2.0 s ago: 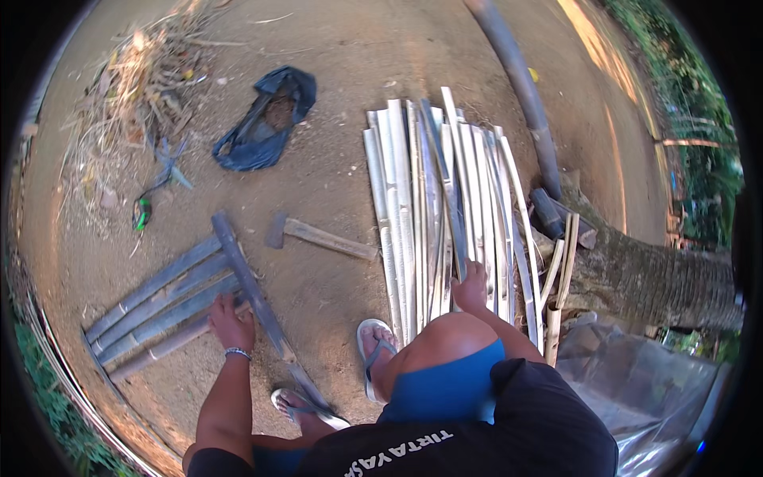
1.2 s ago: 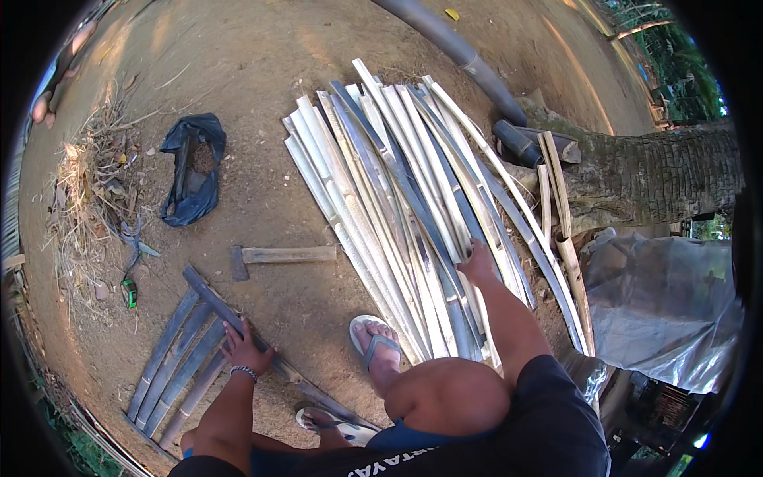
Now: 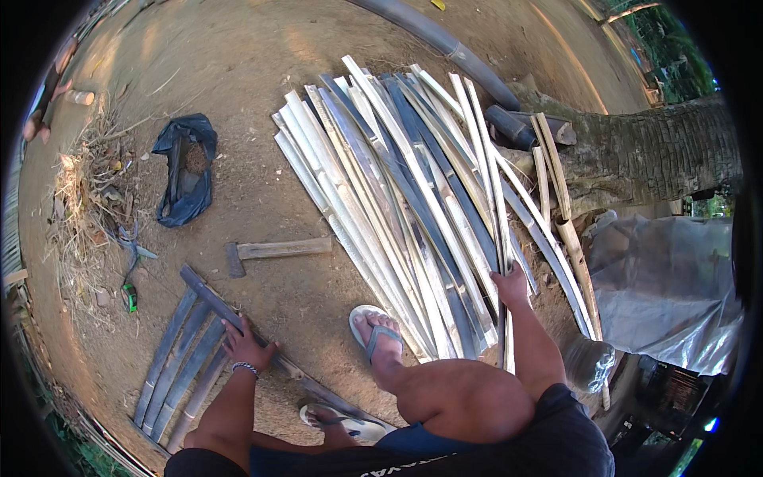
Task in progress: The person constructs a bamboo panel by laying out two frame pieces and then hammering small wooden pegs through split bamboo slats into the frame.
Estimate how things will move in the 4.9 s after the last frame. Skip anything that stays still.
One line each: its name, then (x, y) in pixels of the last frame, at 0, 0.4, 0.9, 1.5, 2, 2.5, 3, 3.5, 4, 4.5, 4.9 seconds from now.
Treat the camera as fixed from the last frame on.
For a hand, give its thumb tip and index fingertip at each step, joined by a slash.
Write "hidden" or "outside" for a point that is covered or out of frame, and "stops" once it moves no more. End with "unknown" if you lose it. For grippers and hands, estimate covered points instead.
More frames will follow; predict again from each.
long gray-brown bamboo slat: (495, 215) (416, 199) (249, 282) (171, 373) (214, 450) (228, 418) (213, 400) (220, 401) (214, 405) (207, 413) (200, 421)
purplish-gray bamboo slat: (486, 215) (412, 204) (269, 280) (189, 369) (248, 444) (291, 416) (287, 417) (286, 418) (285, 423) stops
pale narrow bamboo slat: (483, 197) (407, 210) (266, 289) (187, 375) (251, 457) (295, 422) (291, 421) (290, 423) (289, 426) stops
left hand: (277, 346)/(238, 315) (296, 326)/(258, 304) (320, 283)/(316, 276) (165, 371)/(166, 371) (238, 456)/(240, 458) (281, 428)/(286, 430) (274, 430)/(288, 433) (273, 431)/(288, 435) (270, 436)/(291, 440) (264, 441)/(280, 449) (266, 440)/(280, 449)
right hand: (490, 274)/(506, 264) (443, 298)/(432, 290) (377, 322)/(371, 318) (227, 333)/(226, 312) (255, 397)/(250, 378) (279, 357)/(267, 341) (276, 352)/(264, 337) (279, 346)/(265, 330) (275, 358)/(263, 341) (260, 367)/(246, 352) (251, 383)/(236, 365)

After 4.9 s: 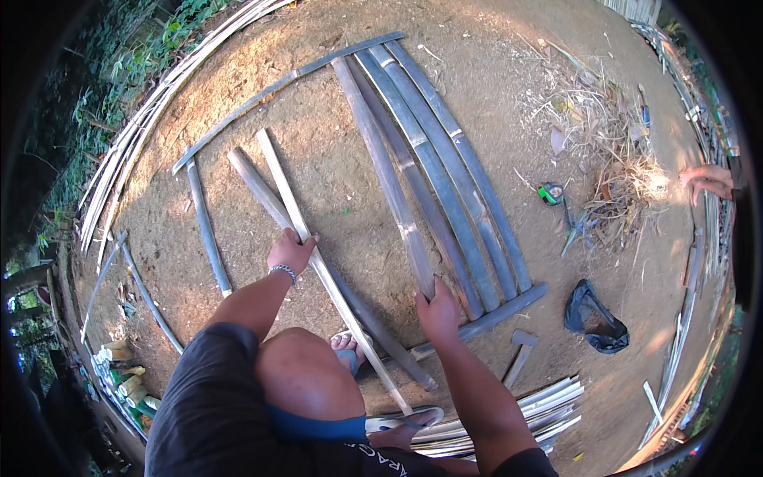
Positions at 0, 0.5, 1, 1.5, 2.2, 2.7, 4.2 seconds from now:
long gray-brown bamboo slat: (390, 185) (402, 217) (405, 227) (413, 220) (579, 399) (555, 404) (555, 404)
purplish-gray bamboo slat: (327, 272) (328, 271) (326, 272) (327, 272) (321, 280) (318, 276) (378, 190)
pale narrow bamboo slat: (324, 274) (324, 273) (325, 275) (323, 274) (320, 284) (314, 284) (314, 291)
left hand: (316, 239)/(295, 245) (314, 237)/(292, 244) (313, 237)/(291, 243) (312, 238)/(288, 240) (300, 234)/(280, 240) (292, 238)/(283, 246) (368, 257)/(361, 227)
right hand: (416, 294)/(435, 279) (417, 298)/(430, 280) (430, 297)/(429, 290) (423, 302)/(436, 296) (517, 428)/(512, 443) (490, 404)/(515, 396) (422, 314)/(441, 307)

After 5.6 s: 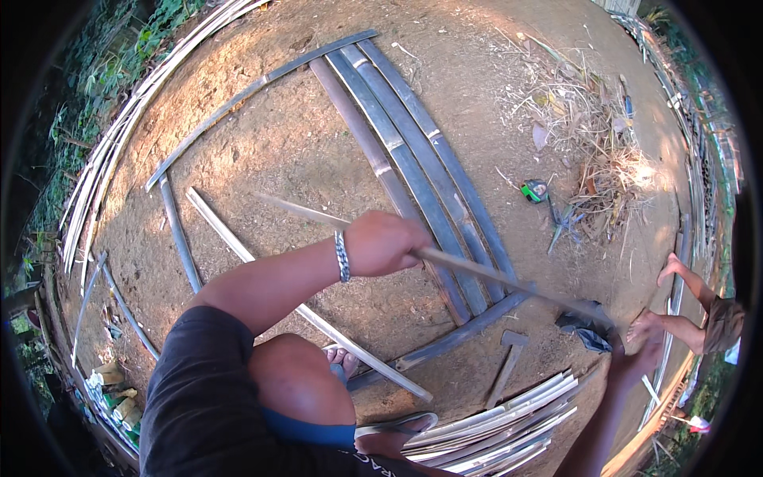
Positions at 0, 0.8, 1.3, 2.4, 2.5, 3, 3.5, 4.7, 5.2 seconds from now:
purplish-gray bamboo slat: (441, 258) (364, 226) (360, 196) (367, 194) (367, 197) (366, 194) (362, 189) (375, 215) (371, 217)
left hand: (417, 264)/(412, 253) (396, 278)/(402, 280) (385, 249)/(385, 244) (398, 275)/(395, 263) (397, 276)/(393, 262) (391, 261)/(388, 254) (393, 266)/(387, 250) (392, 282)/(410, 264) (397, 289)/(416, 286)
right hand: (625, 332)/(656, 323) (442, 375)/(460, 350) (419, 325)/(435, 300) (425, 335)/(443, 311) (425, 335)/(442, 309) (419, 335)/(434, 305) (413, 316)/(428, 285) (408, 339)/(436, 313) (416, 345)/(450, 345)

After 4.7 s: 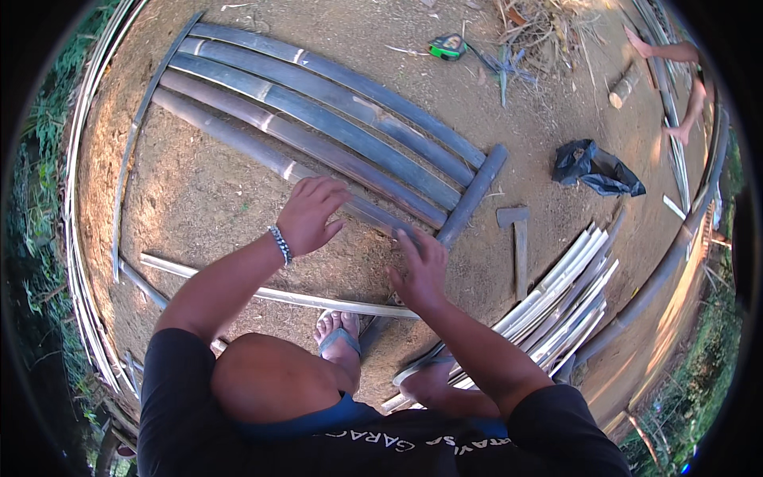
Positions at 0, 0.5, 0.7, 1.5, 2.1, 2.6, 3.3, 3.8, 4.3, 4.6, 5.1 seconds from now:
purplish-gray bamboo slat: (286, 168) (287, 171) (287, 170) (286, 168) (293, 172) (295, 173) (300, 172) (303, 172) (304, 173) stops
left hand: (342, 222)/(349, 194) (355, 224)/(374, 211) (348, 220)/(366, 205) (349, 213)/(366, 200) (362, 220)/(377, 209) (363, 219)/(378, 209) (401, 243)/(426, 216) (428, 242)/(454, 211) (427, 236)/(453, 210) (428, 235)/(452, 209) (432, 240)/(449, 208)
right hand: (394, 269)/(405, 230) (409, 269)/(448, 252) (411, 267)/(449, 249) (408, 268)/(447, 249) (408, 267)/(438, 256) (409, 267)/(437, 257) (409, 270)/(440, 259) (411, 270)/(437, 258) (462, 267)/(480, 252) (501, 267)/(519, 259) (564, 184)/(569, 183)

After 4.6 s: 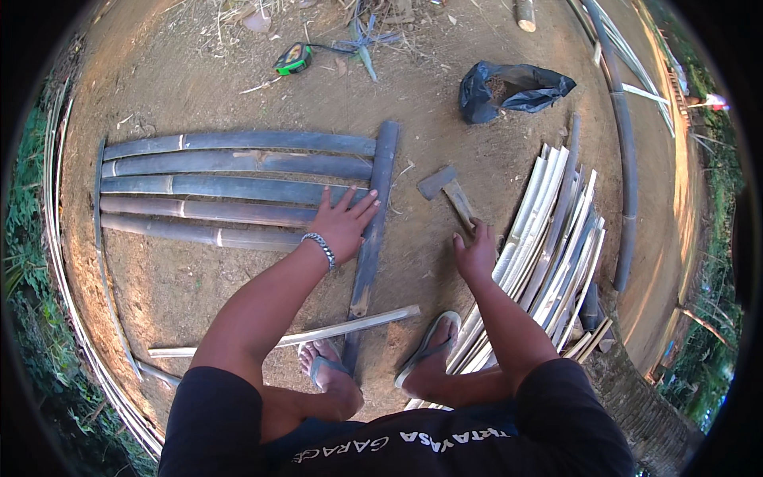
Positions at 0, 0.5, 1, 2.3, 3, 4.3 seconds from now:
small peg: hidden hidden hidden (387, 252) (371, 258) (375, 259)
left hand: (362, 239)/(374, 204) (368, 241)/(371, 203) (367, 246)/(369, 208) (366, 263)/(374, 208) (369, 261)/(368, 259) (370, 259)/(370, 258)
right hand: (457, 235)/(472, 218) (488, 120)/(493, 116) (488, 97)/(491, 96) (388, 253)/(388, 251) (373, 263)/(374, 257) (380, 268)/(382, 252)

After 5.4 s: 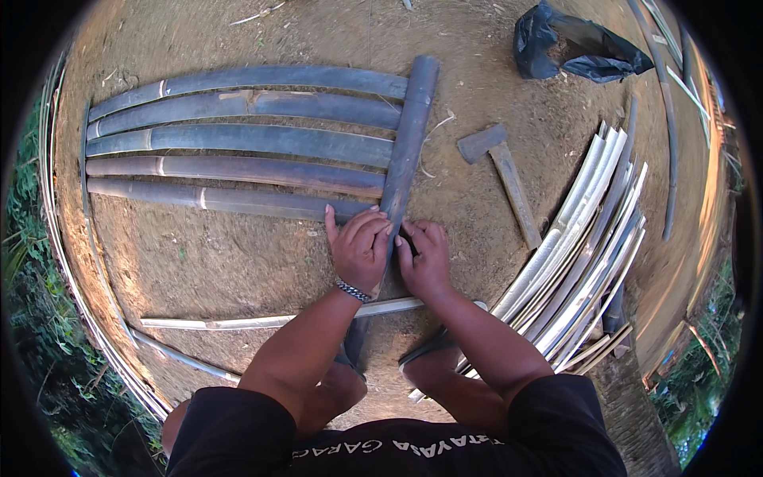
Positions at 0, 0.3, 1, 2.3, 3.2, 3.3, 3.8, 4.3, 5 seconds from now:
wooden-handled hatchet: (507, 181) (507, 181) (507, 181) (495, 239) (433, 272) (420, 266) (424, 267) (427, 258) (425, 235)
small peg: (393, 227) (394, 227) (395, 223) (394, 225) (394, 215) (394, 214) (394, 212) (393, 209) hidden
left hand: (385, 227)/(386, 225) (387, 228)/(387, 228) (391, 227)/(390, 228) (389, 233)/(390, 230) (387, 220)/(389, 219) (388, 220)/(390, 219) (388, 218)/(387, 219) (389, 216)/(390, 214) (365, 232)/(350, 192)
right hand: (398, 242)/(403, 223) (400, 242)/(404, 222) (456, 223)/(474, 197) (482, 260)/(498, 251) (428, 291)/(439, 271) (420, 293)/(431, 269) (418, 291)/(430, 264) (425, 284)/(436, 258) (425, 260)/(440, 240)

